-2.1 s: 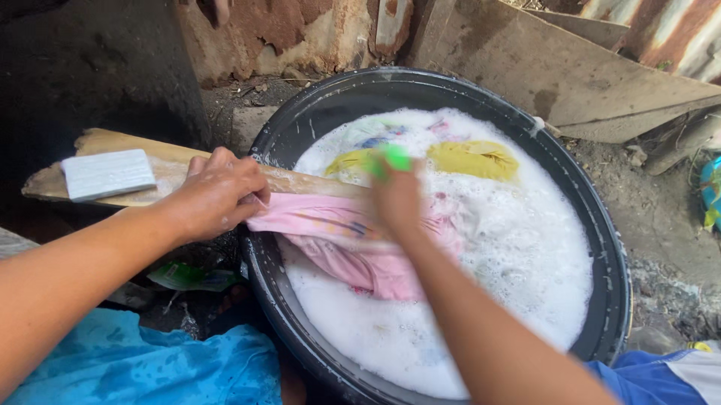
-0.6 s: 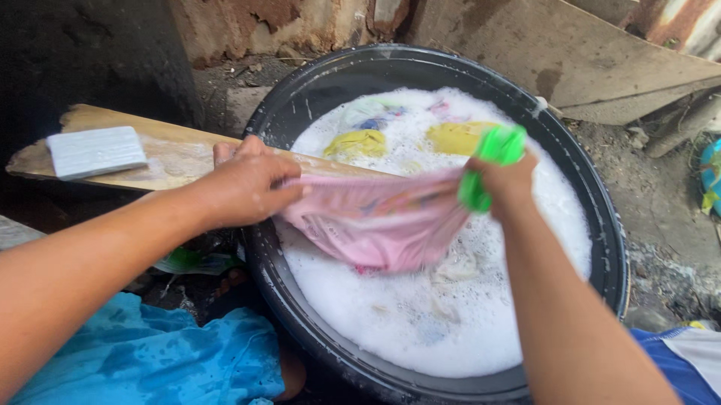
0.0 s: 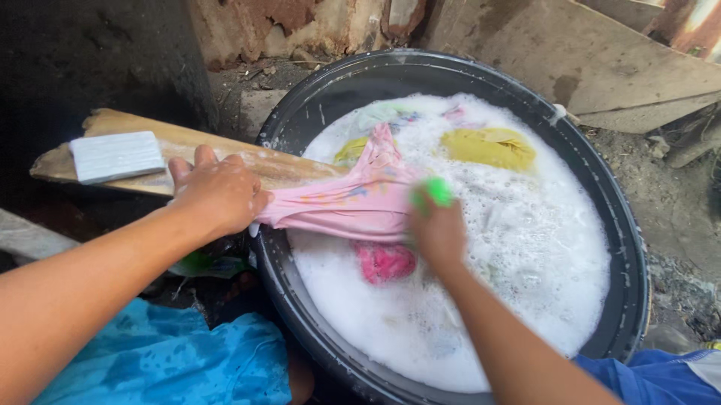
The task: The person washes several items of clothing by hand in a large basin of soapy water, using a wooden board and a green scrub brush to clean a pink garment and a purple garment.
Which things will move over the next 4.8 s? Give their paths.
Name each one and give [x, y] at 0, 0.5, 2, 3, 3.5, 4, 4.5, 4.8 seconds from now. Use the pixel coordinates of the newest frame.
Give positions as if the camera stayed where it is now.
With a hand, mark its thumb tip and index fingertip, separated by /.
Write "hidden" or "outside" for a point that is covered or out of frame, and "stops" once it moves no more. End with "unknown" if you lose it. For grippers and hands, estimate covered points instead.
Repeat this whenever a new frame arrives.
pink underwear: [355, 200] [367, 201] [374, 208] [385, 205] [361, 205] [374, 215] [427, 144] [407, 209]
green scrub brush: [431, 197] [445, 203] [442, 196] [344, 180] [428, 207] [469, 231] [594, 19] [522, 129]
left hand: [266, 199]/[255, 198] [279, 213]/[282, 178] [325, 196]/[293, 185] [282, 201]/[277, 195] [286, 201]/[278, 196] [312, 188]/[304, 178] [368, 175]/[348, 165] [398, 160]/[393, 150]
right hand: [406, 211]/[418, 184] [425, 194]/[433, 178] [399, 233]/[421, 199] [355, 193]/[366, 174] [395, 219]/[408, 194] [446, 211]/[452, 191] [587, 5]/outside [479, 173]/[491, 122]

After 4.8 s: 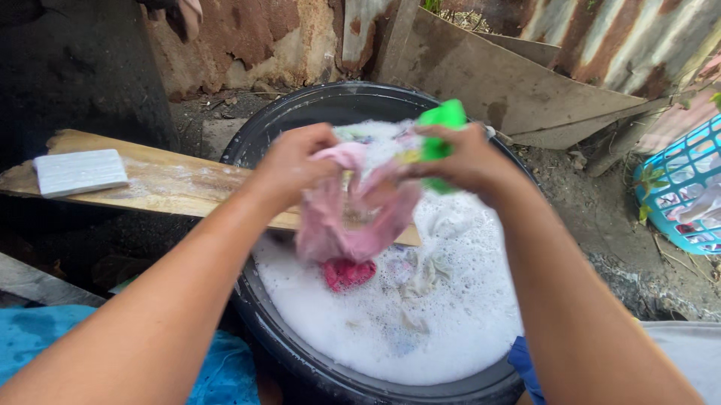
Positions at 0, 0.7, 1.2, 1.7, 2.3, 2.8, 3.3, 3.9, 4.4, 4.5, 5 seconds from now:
pink underwear: [355, 208] [373, 213] [353, 141] [336, 168] [352, 221] [317, 216] [293, 215] [337, 212] [343, 213] [308, 210] [303, 216]
green scrub brush: [442, 141] [411, 180] [488, 110] [484, 161] [323, 200] [306, 206] [367, 199] [436, 244] [302, 211] [377, 221] [396, 225]
left hand: [344, 166]/[340, 158] [349, 169]/[375, 183] [292, 62]/[337, 91] [277, 158]/[278, 154] [287, 193]/[286, 199] [246, 190]/[243, 193] [238, 190]/[237, 191] [276, 172]/[278, 186] [266, 178]/[262, 179] [245, 180]/[246, 176] [241, 195]/[234, 186]
right hand: [411, 177]/[420, 137] [392, 232]/[389, 196] [454, 147]/[459, 131] [434, 193]/[465, 164] [327, 228]/[341, 199] [309, 228]/[314, 201] [348, 210]/[356, 191] [417, 249]/[439, 232] [314, 235]/[321, 203] [359, 234]/[366, 205] [363, 215]/[371, 198]

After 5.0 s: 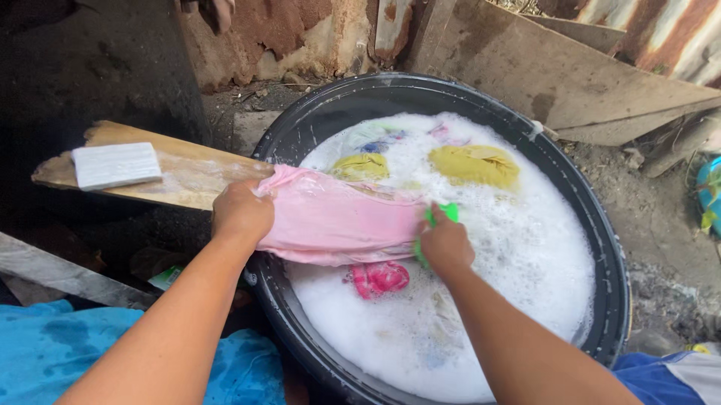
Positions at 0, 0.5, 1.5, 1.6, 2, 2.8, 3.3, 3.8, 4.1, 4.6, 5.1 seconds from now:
pink underwear: [336, 217] [329, 212] [361, 213] [343, 211] [353, 202] [356, 214] [354, 214] [349, 215] [351, 216] [345, 215] [371, 212]
green scrub brush: [437, 227] [404, 201] [308, 209] [379, 212] [469, 239] [439, 227] [442, 219] [378, 188] [431, 207] [374, 184] [337, 212]
left hand: [271, 196]/[264, 185] [273, 190]/[263, 181] [277, 194]/[270, 183] [280, 189]/[269, 179] [317, 153]/[311, 157] [300, 199]/[285, 193] stops
right hand: [400, 216]/[409, 196] [378, 196]/[387, 176] [327, 229]/[333, 201] [366, 230]/[374, 204] [440, 232]/[466, 214] [413, 232]/[425, 211] [416, 210]/[429, 194] [360, 205]/[368, 185] [406, 193]/[414, 177] [363, 203]/[367, 181] [355, 229]/[357, 205]

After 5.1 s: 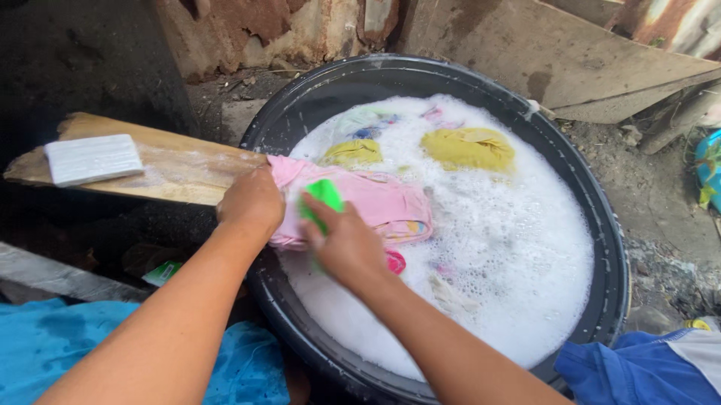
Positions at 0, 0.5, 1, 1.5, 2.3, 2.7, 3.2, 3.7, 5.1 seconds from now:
pink underwear: [355, 202] [398, 215] [440, 270] [393, 128] [454, 161] [473, 173] [480, 249] outside hidden
green scrub brush: [320, 202] [471, 199] [477, 209] stops
left hand: [276, 190]/[267, 180] [424, 272]/[419, 253] [455, 238]/[454, 243] [397, 136]/[416, 144] [438, 114]/[444, 129] [433, 149]/[414, 146] [403, 241]/[396, 237] [415, 254]/[405, 223] [407, 273]/[413, 253]
right hand: [339, 220]/[341, 195] [484, 211]/[481, 208] [477, 189]/[437, 185] [367, 152]/[388, 127] [466, 105]/[457, 110] [454, 148]/[433, 152] [509, 211]/[497, 222] [655, 107]/[641, 115] [427, 262]/[430, 267]

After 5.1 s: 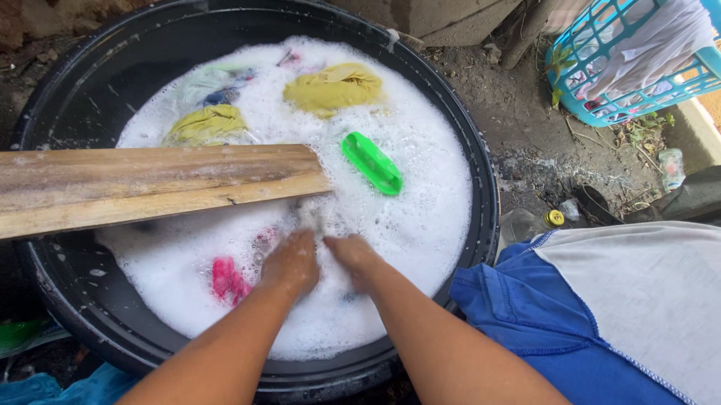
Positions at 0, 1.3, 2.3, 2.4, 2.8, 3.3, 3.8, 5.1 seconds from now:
green scrub brush: [372, 163] [372, 163] [372, 163] [372, 163] [372, 163] [372, 163] [372, 163] [318, 149]
purple underwear: hidden [298, 202] [279, 228] [263, 230] [253, 217] [272, 224] [188, 244] [182, 218]
left hand: [306, 256]/[309, 231] [294, 186]/[285, 167] [150, 196]/[177, 185] [119, 165]/[138, 156] [190, 262]/[182, 280] [251, 236]/[244, 224] [88, 195]/[111, 183] [69, 212]/[42, 215]
right hand: [324, 238]/[332, 240] [213, 215]/[248, 240] [387, 134]/[381, 152] [396, 133]/[384, 121] [407, 223]/[402, 221] [274, 258]/[260, 219] [275, 299]/[250, 259] [278, 181]/[289, 145]

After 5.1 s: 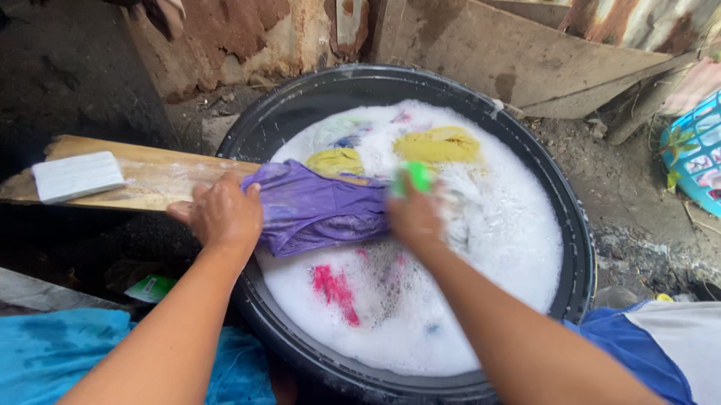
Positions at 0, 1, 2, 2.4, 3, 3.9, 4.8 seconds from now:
green scrub brush: [413, 180] [300, 199] [487, 214] [405, 204] [295, 199] [394, 179] [280, 200]
purple underwear: [321, 208] [332, 200] [345, 195] [327, 198] [338, 194] [330, 185] [334, 203]
left hand: [260, 190]/[244, 190] [253, 186]/[241, 185] [280, 204]/[272, 192] [287, 201]/[266, 208] [262, 201]/[250, 197] [292, 171]/[282, 172] [252, 191]/[241, 181]
right hand: [390, 194]/[401, 168] [294, 234]/[295, 206] [450, 229]/[472, 202] [398, 225]/[395, 192] [309, 222]/[315, 183] [380, 177]/[393, 163] [294, 221]/[296, 196]

